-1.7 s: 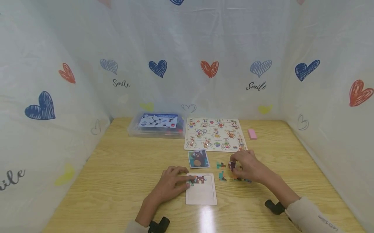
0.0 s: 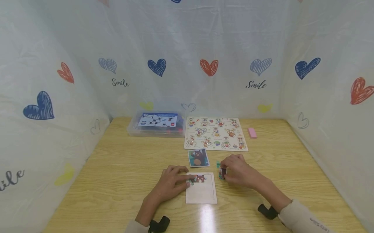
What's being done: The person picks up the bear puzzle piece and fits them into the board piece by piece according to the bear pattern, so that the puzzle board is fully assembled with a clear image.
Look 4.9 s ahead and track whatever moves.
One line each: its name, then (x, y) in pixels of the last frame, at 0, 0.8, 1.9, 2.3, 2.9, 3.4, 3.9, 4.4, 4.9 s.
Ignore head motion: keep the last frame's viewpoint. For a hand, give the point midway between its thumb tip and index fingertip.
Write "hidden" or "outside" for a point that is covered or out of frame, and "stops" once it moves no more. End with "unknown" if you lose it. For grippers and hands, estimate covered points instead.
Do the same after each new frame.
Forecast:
dark purple puzzle piece: (224, 172) (217, 175) (210, 177) stops
right hand: (223, 174) (216, 177) (209, 180) (207, 180) (211, 176) (220, 169) (220, 165) stops

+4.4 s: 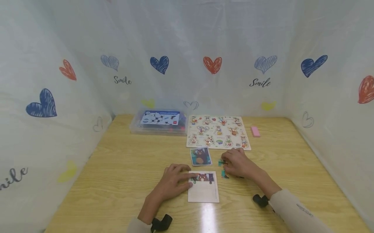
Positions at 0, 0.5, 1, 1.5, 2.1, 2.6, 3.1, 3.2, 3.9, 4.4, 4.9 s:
teal puzzle piece with brown and orange tab: (221, 163) (222, 163) (220, 166) (215, 171) (208, 177) (203, 179) (199, 181) (198, 181) (195, 182) stops
right hand: (223, 164) (222, 164) (220, 168) (214, 173) (208, 179) (203, 182) (199, 184) (198, 184) (194, 186) stops

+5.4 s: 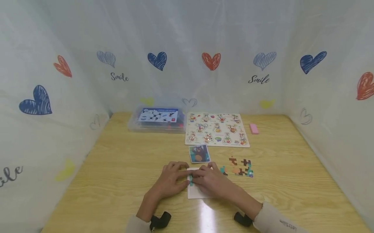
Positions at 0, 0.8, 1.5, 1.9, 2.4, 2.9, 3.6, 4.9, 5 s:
brown and orange puzzle piece: (233, 161) hidden hidden (234, 161) (233, 161) (233, 161) (231, 162) (218, 171) (217, 171)
right hand: (192, 185) (211, 167) (228, 162) (231, 162) (231, 163) (231, 163) (230, 163) (217, 174) (216, 175)

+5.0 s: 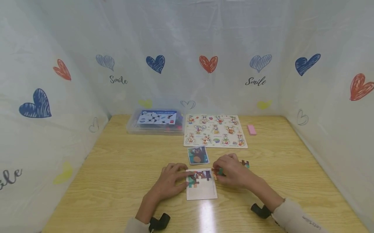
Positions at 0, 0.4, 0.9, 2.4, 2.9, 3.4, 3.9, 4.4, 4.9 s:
brown and orange puzzle piece: (215, 172) (212, 174) (208, 177) (200, 181) (198, 181) stops
right hand: (215, 176) (210, 179) (207, 182) (199, 184) (198, 184) (197, 186) (201, 183) (199, 186) (197, 186)

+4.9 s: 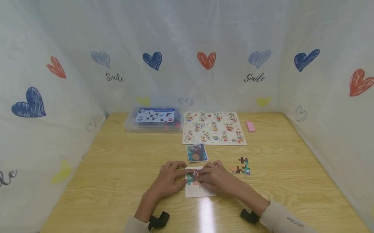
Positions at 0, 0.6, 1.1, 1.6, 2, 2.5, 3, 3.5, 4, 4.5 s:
brown, purple and teal puzzle piece: (243, 160) (243, 160) (243, 160) (243, 160) (244, 159) (244, 160) (243, 159) (240, 160) (233, 166) (227, 170)
left hand: (189, 177) (192, 179) (198, 181) stops
right hand: (197, 184) (214, 173) (230, 167) (242, 161) (246, 162) (245, 163) (245, 162) (242, 163) (235, 169) (228, 174)

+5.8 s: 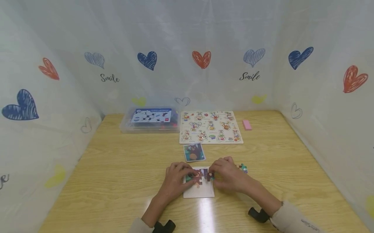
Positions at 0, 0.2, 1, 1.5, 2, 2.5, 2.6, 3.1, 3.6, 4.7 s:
turquoise corner puzzle piece: (218, 168) (218, 168) (218, 168) (218, 168) (218, 168) (218, 167) (217, 167) (219, 168) (214, 171) (204, 180)
left hand: (195, 179) (195, 179) (195, 180) (199, 178) (199, 180) (195, 176) (192, 176) (188, 177) stops
right hand: (211, 180) (208, 181) (206, 184) (210, 177) (225, 168) (218, 170) (218, 170) (220, 172) (216, 174) (206, 184)

